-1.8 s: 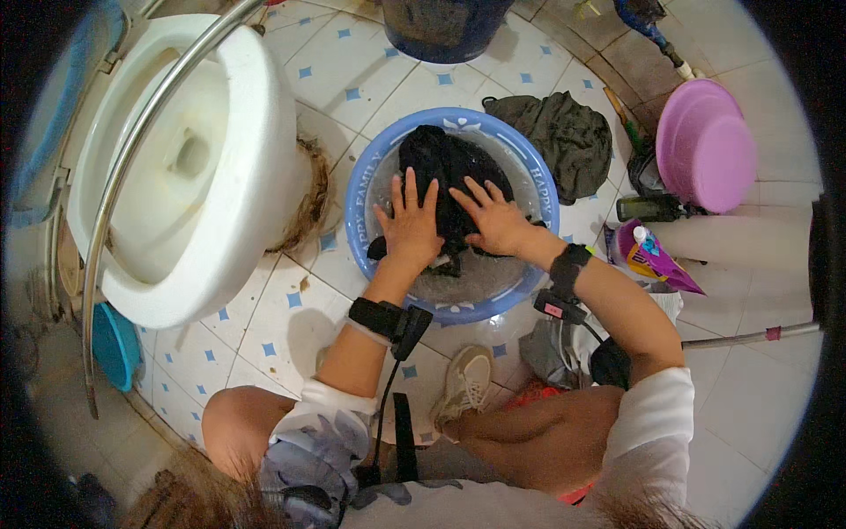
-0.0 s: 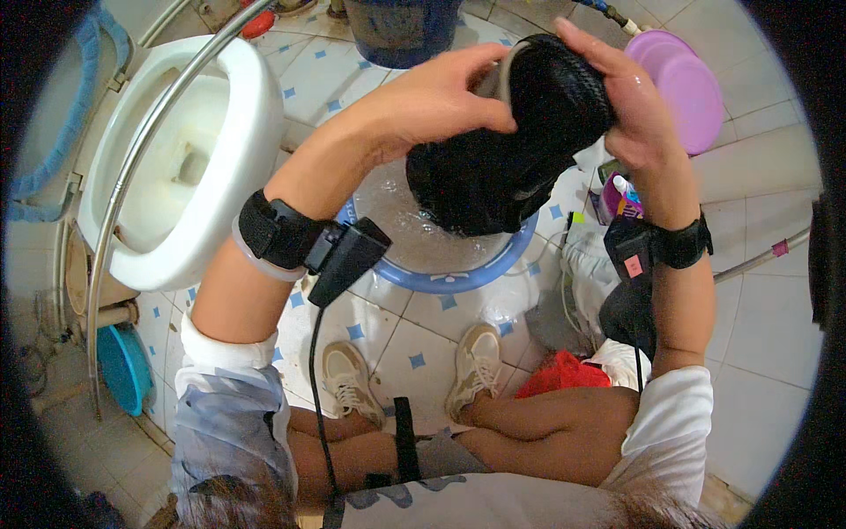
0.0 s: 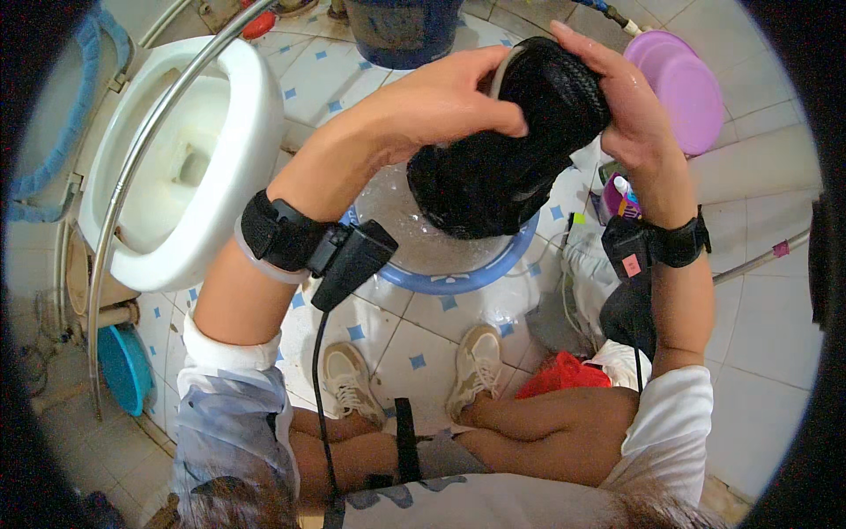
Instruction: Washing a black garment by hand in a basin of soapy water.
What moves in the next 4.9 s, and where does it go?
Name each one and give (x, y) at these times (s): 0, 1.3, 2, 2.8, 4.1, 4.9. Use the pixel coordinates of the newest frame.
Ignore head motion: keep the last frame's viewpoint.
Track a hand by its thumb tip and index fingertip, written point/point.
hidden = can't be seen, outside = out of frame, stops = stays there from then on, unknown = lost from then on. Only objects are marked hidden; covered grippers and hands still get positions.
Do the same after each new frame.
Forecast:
black garment: (509, 148) (509, 84) (442, 188) (440, 201) (443, 197) (446, 198)
left hand: (510, 118)/(519, 84) outside (418, 140)/(422, 127) (419, 210)/(426, 187) (407, 206)/(416, 172) (402, 203)/(409, 187)
right hand: (571, 31)/(542, 42) (727, 43)/(708, 18) (484, 161)/(483, 146) (469, 203)/(454, 182) (478, 204)/(462, 180) (477, 168)/(470, 163)

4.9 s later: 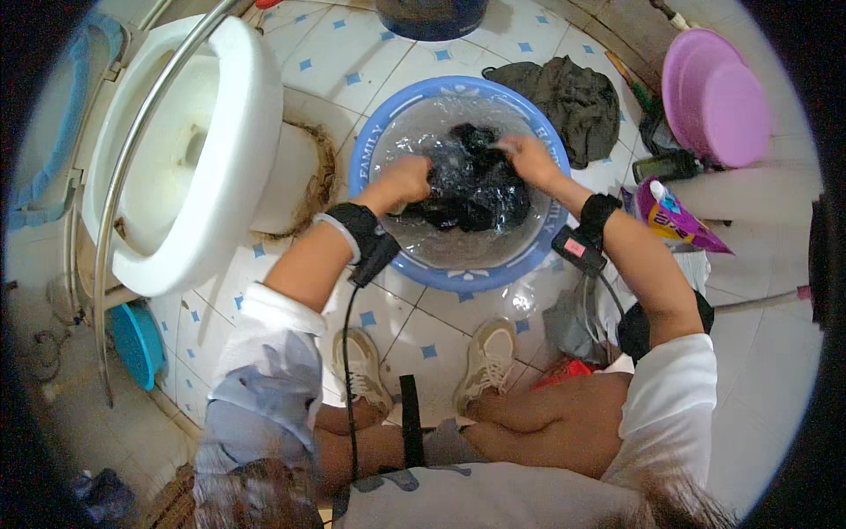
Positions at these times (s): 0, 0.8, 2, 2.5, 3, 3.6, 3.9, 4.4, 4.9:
black garment: (469, 185) (480, 161) (489, 157) (516, 179) (502, 157) (455, 190) (459, 189) (494, 160) (532, 173)
left hand: (422, 188)/(430, 170) (454, 122)/(453, 104) (454, 81)/(465, 90) outside (560, 66)/(559, 49) (421, 214)/(450, 183) (421, 201)/(444, 184) (428, 131)/(424, 121) (516, 173)/(509, 163)
right hand: (505, 155)/(497, 149) (520, 130)/(520, 111) (539, 100)/(527, 103) (610, 44)/(577, 36) (548, 81)/(542, 57) (488, 230)/(466, 179) (500, 198)/(485, 182) (565, 62)/(553, 76) (556, 101)/(566, 117)

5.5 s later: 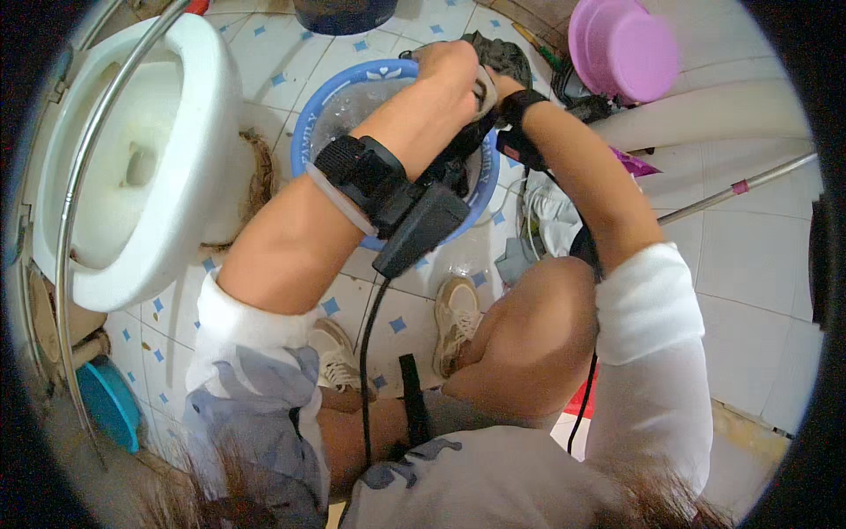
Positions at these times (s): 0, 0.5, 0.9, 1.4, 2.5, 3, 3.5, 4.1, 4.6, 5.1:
black garment: (460, 152) (415, 144) (404, 161) (406, 129) (404, 176) (402, 178) (417, 126) (403, 185) (422, 165) (423, 123)
left hand: (460, 44)/(469, 48) (511, 157)/(509, 145) (488, 78)/(464, 62) (482, 108)/(463, 84) (385, 190)/(391, 148) (372, 157)/(369, 145) (388, 40)/(401, 51) (372, 186)/(382, 157) (371, 188)/(375, 170) (338, 83)/(340, 79)
right hand: (448, 79)/(451, 73) (526, 93)/(484, 82) (509, 94)/(477, 76) (438, 51)/(459, 48) (438, 184)/(406, 159) (429, 161)/(428, 137) (471, 50)/(467, 48) (445, 190)/(417, 161) (466, 113)/(469, 104) (514, 67)/(520, 65)

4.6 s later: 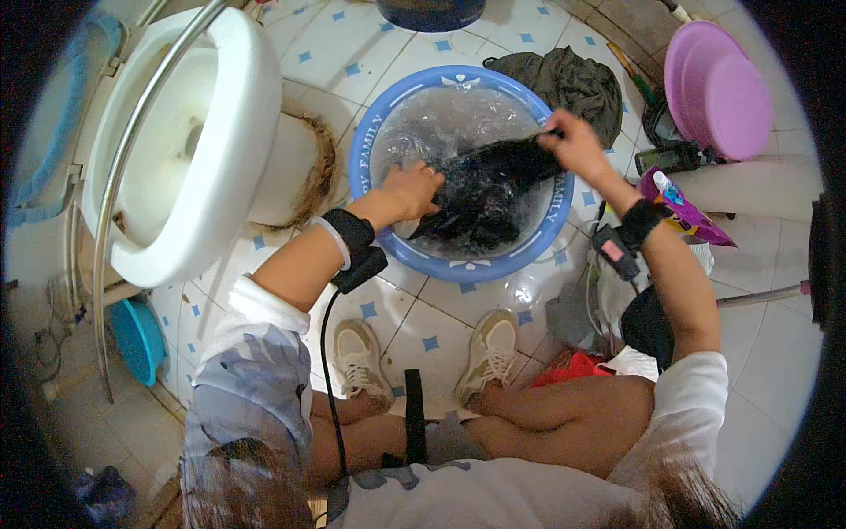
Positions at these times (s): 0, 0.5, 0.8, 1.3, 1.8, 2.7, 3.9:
black garment: (482, 192) (483, 151) (466, 190) (462, 205) (475, 191) (460, 177) (458, 185)
left hand: (426, 207)/(435, 188) (394, 97)/(397, 94) (429, 172)/(442, 146) (433, 187)/(439, 179) (500, 148)/(505, 124) (435, 86)/(461, 68) (520, 122)/(529, 101)
right hand: (537, 143)/(541, 134) (591, 100)/(598, 98) (506, 189)/(500, 169) (498, 212)/(480, 186) (506, 130)/(502, 109) (536, 177)/(534, 167) (493, 156)/(492, 157)

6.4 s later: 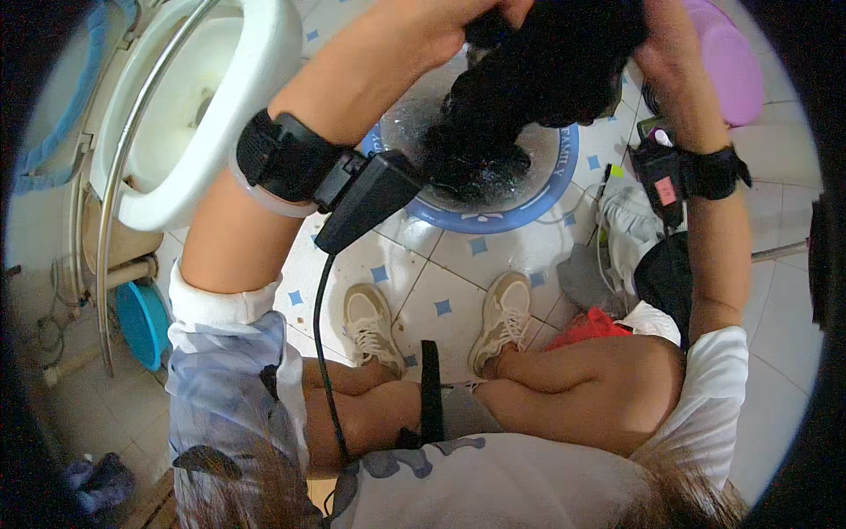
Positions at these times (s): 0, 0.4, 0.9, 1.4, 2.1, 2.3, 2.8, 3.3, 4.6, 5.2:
black garment: (529, 82) (481, 150) (454, 138) (475, 144) (470, 142) (466, 139) (487, 133) (469, 133) (547, 74) (472, 127)
left hand: (516, 9)/outside (457, 142)/(473, 113) (473, 183)/(480, 158) (455, 117)/(463, 100) (456, 164)/(473, 137) (466, 155)/(476, 137) (501, 91)/(503, 80) (455, 179)/(469, 124) (514, 99)/(508, 64) (434, 117)/(442, 84)
right hand: outside (496, 140)/(490, 111) (506, 189)/(491, 164) (535, 121)/(524, 106) (500, 182)/(477, 157) (499, 176)/(483, 157) (494, 101)/(495, 80) (522, 166)/(506, 151) outside (527, 116)/(508, 94)

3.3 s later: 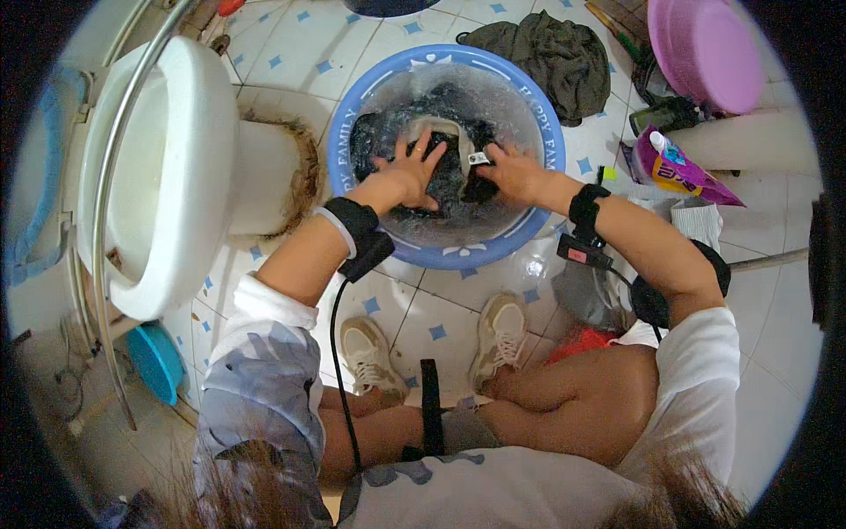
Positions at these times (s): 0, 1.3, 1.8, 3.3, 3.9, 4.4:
black garment: (443, 156) (511, 99) (444, 152) (561, 83) (447, 171) (450, 182)
left hand: (433, 207)/(443, 145) (481, 125)/(472, 82) (404, 145)/(408, 108) (504, 138)/(500, 99) (426, 178)/(439, 125) (423, 172)/(431, 146)
right hand: (502, 184)/(484, 169) outside (501, 132)/(478, 110) unknown

